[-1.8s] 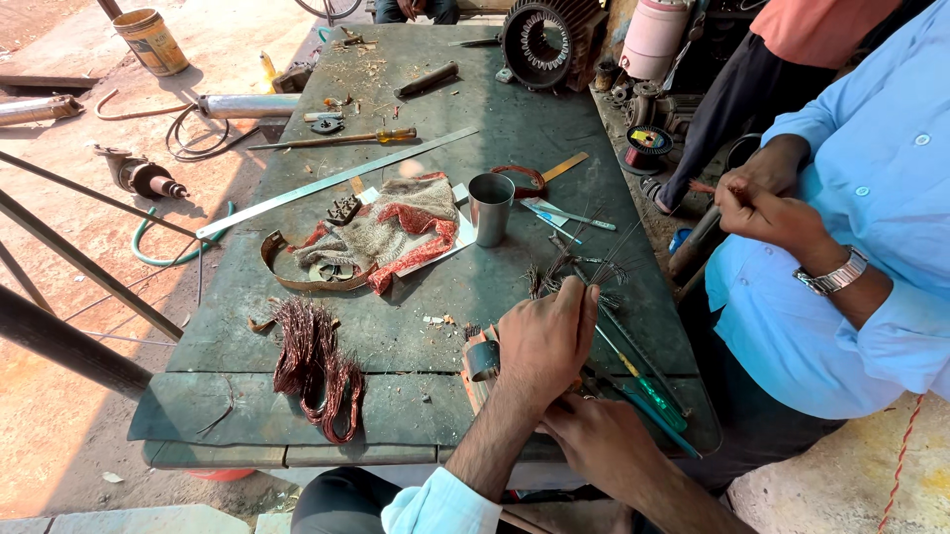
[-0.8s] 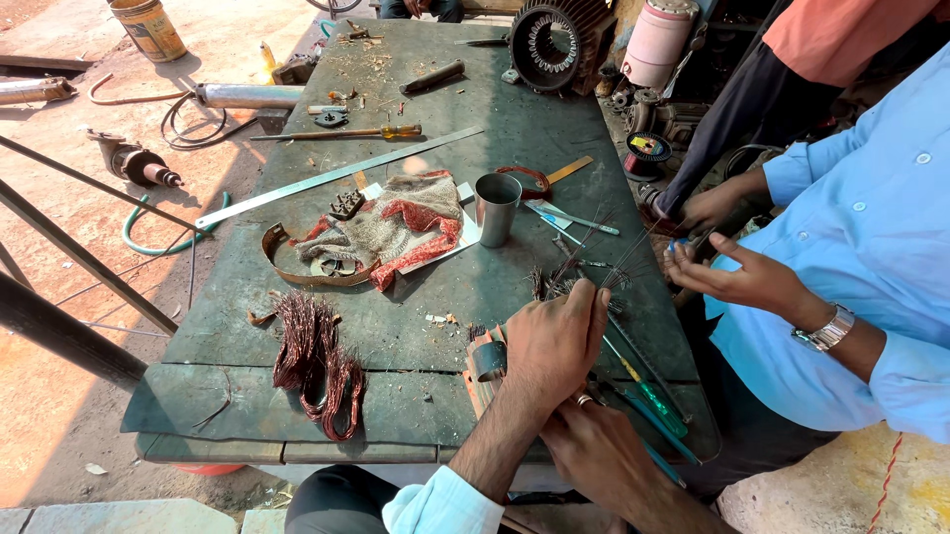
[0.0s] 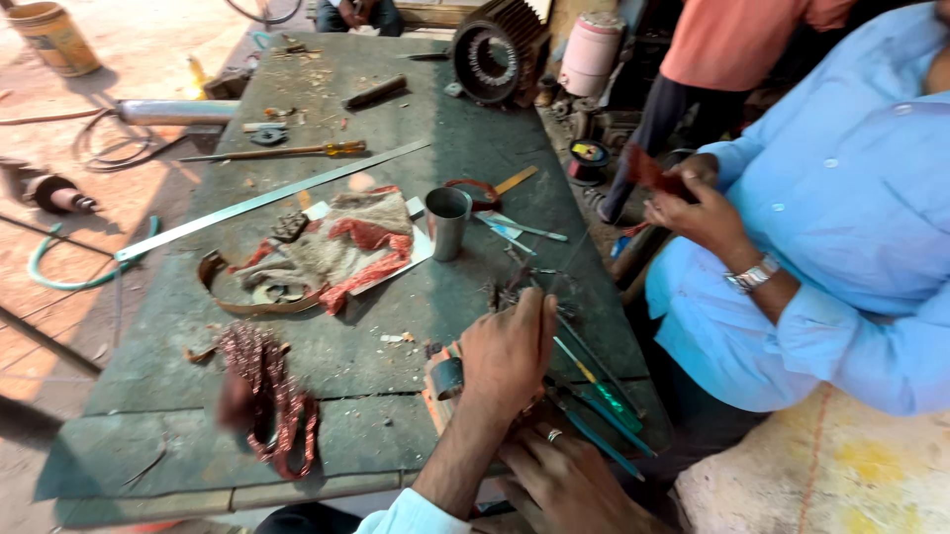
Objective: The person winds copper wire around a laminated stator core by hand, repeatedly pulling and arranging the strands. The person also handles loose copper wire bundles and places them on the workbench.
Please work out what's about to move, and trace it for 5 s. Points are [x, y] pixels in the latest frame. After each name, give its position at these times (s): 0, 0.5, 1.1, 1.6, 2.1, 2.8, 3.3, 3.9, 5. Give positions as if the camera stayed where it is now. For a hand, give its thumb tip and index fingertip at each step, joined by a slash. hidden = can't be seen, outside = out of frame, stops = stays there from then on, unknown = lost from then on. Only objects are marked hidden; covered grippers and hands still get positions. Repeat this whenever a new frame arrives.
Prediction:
bunch of thin copper wire strands: [540, 288] [535, 286] [542, 287] [548, 287] [548, 280] [540, 281] [522, 345] [498, 378] [363, 405]
left hand: [555, 302]/[535, 317] [544, 297]/[525, 314] [558, 315]/[539, 317] [553, 298]/[535, 312] [552, 294]/[532, 310] [548, 292]/[534, 308] [505, 359]/[536, 383] [484, 393]/[514, 414] [356, 426]/[389, 441]
right hand: [510, 491]/[503, 446] [789, 174]/[815, 102] [512, 296]/[557, 157] [533, 400]/[538, 382] [513, 459]/[506, 437] [694, 520]/[690, 518] [587, 409]/[593, 398] [522, 446]/[521, 426] [741, 218]/[703, 249]

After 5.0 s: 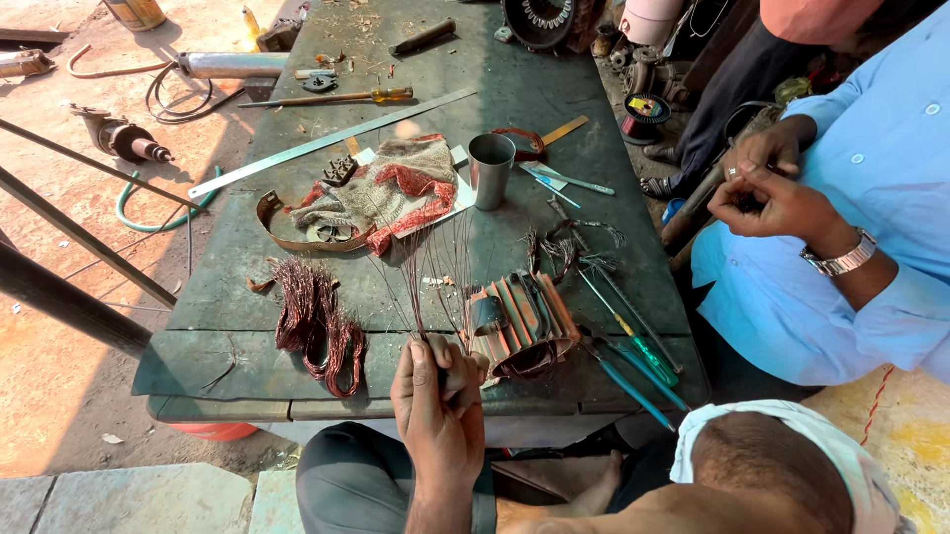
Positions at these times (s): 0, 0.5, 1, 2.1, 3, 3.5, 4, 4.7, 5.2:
bunch of thin copper wire strands: [420, 329] [548, 212] [584, 230] [589, 223] [591, 230] [587, 229] [583, 232] [593, 226] [586, 220]
left hand: [413, 347]/[442, 361] [555, 223]/[549, 235] [588, 245]/[571, 254] [591, 234]/[578, 239] [592, 237]/[575, 250] [588, 240]/[568, 251] [586, 240]/[567, 253] [593, 238]/[575, 250] [585, 233]/[567, 243]
right hand: [802, 169]/[757, 202] [558, 77]/outside [511, 127]/[538, 9] [533, 396]/[537, 368] [538, 386]/[539, 381] [569, 426]/[577, 436] [781, 148]/[791, 187] [790, 134]/[766, 165] [817, 159]/[776, 187]

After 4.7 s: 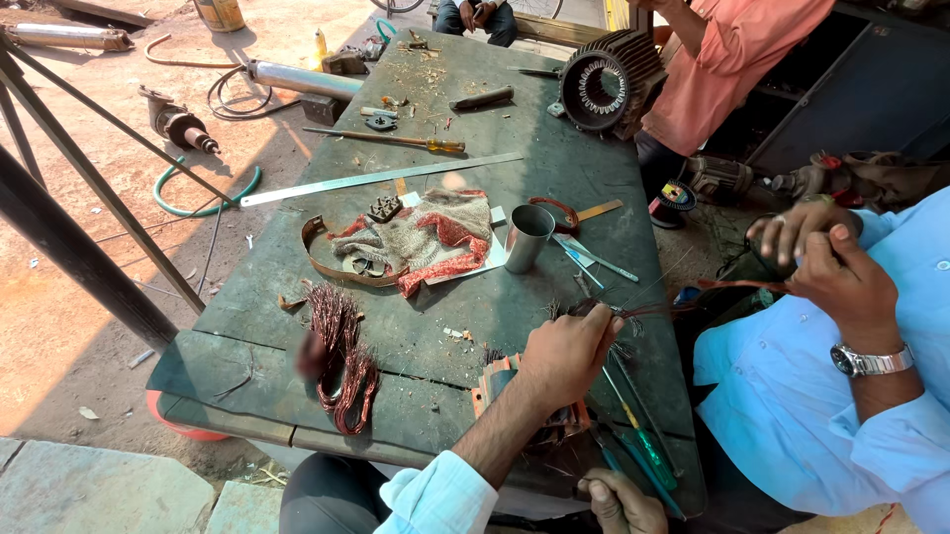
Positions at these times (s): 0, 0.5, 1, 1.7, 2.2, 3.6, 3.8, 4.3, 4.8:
bunch of thin copper wire strands: [620, 313] [614, 304] [610, 304] [571, 338] [560, 340] [484, 339] [488, 342] [490, 345] [484, 339]
left hand: [618, 325]/[597, 331] [612, 317]/[590, 322] [610, 311]/[591, 319] [564, 349]/[601, 362] [548, 352]/[566, 380] [464, 349]/[468, 373] [468, 351]/[471, 379] [471, 353]/[478, 378] [470, 350]/[477, 373]
right hand: [831, 263]/[801, 285] [855, 293]/[809, 309] [729, 254]/[735, 225] [579, 401]/[581, 368] [601, 422]/[605, 410] [667, 394]/[660, 356] [678, 383]/[663, 358] [704, 373]/[698, 369] [730, 379]/[722, 386]

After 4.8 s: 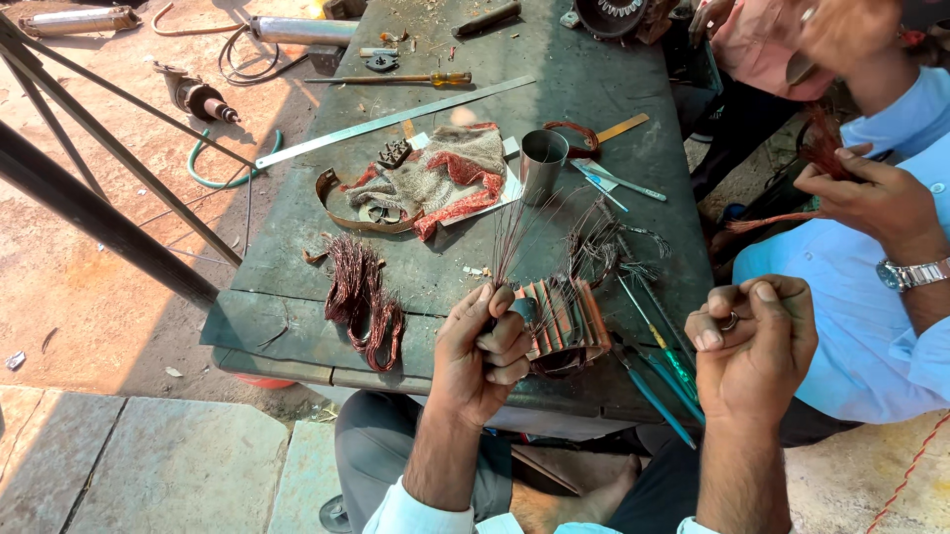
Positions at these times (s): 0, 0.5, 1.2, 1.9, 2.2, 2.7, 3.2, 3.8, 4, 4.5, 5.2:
bunch of thin copper wire strands: [497, 277] [487, 270] [474, 276] [497, 293] [492, 289] [506, 294] [515, 322] [581, 222] [629, 241] [623, 241] [603, 260]
left hand: [485, 290]/[494, 311] [472, 284]/[485, 303] [459, 287]/[473, 312] [479, 304]/[494, 331] [476, 301]/[494, 326] [490, 308]/[512, 335] [488, 327]/[494, 356] [572, 239]/[579, 254] [632, 252]/[618, 260] [625, 256]/[618, 264] [587, 273]/[607, 300]
right hand: [765, 289]/[756, 297] [710, 338]/[694, 307] [649, 327]/[651, 311] [578, 344]/[583, 311] [549, 378]/[553, 366] [537, 379]/[547, 366] [635, 297]/[638, 295] [556, 388]/[559, 363] [563, 373]/[565, 359] [554, 406]/[563, 404] [750, 400]/[748, 384]

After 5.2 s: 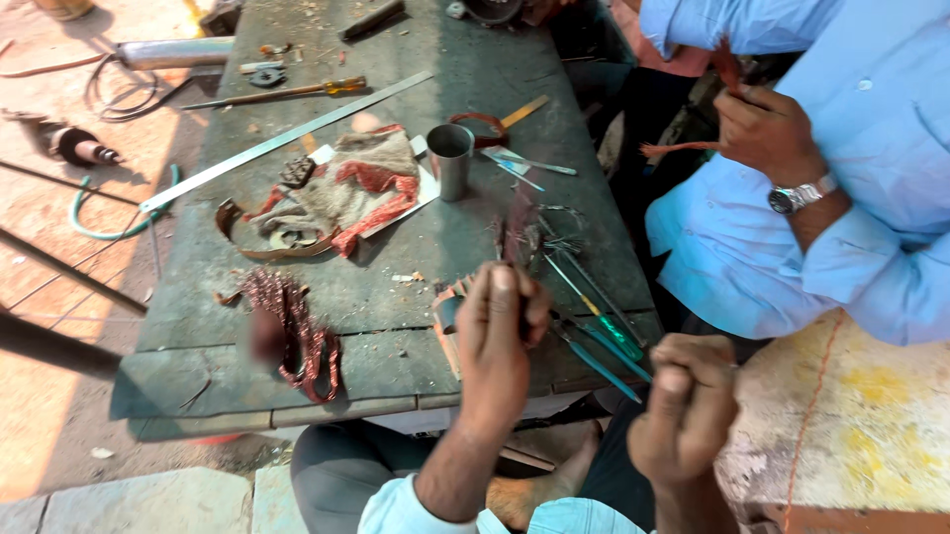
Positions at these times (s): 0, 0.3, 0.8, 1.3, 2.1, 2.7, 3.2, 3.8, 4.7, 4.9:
bunch of thin copper wire strands: [511, 257] [529, 285] [500, 278] [441, 261] [549, 247] [551, 251] [545, 249] [575, 287] [502, 298] [494, 306]
left hand: [497, 272]/[522, 295] [523, 297]/[559, 310] [489, 296]/[516, 313] [427, 279]/[449, 302] [551, 261]/[534, 272] [553, 264]/[537, 273] [549, 259]/[536, 271] [566, 305]/[599, 317] [492, 317]/[517, 334] [484, 322]/[508, 343]
right hand: [666, 367]/[662, 352] [554, 346]/[550, 334] [553, 352]/[545, 334] [589, 330]/[593, 324] [520, 383]/[515, 359] [523, 396]/[519, 373] [721, 138]/[693, 168] [595, 339]/[600, 322] outside outside

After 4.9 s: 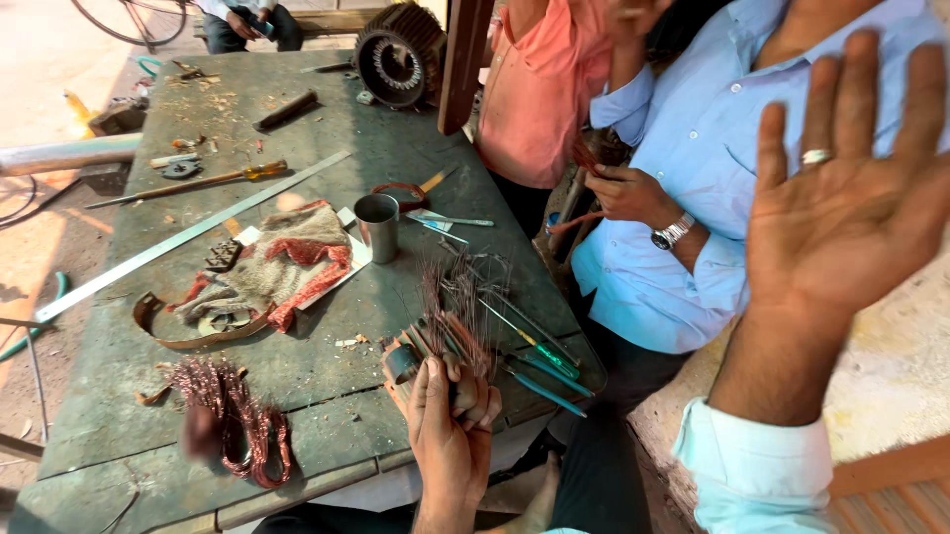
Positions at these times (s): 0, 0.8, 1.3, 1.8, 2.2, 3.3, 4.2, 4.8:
bunch of thin copper wire strands: [436, 347] [444, 386] [466, 389] [352, 380] [419, 277] [479, 276] [493, 291] [480, 323]
left hand: [429, 363]/[455, 380] [420, 405]/[445, 436] [450, 392]/[466, 429] [338, 398]/[354, 435] [413, 290]/[423, 305] [483, 287]/[472, 304] [492, 303]/[516, 324] [480, 340]/[508, 346]
right hand: [932, 188]/[896, 107] [493, 372]/[467, 356] [575, 334]/[566, 373] [690, 300]/[678, 349] [481, 438]/[485, 412] [463, 428]/[451, 415] [694, 379]/[678, 369] [503, 367]/[497, 347]

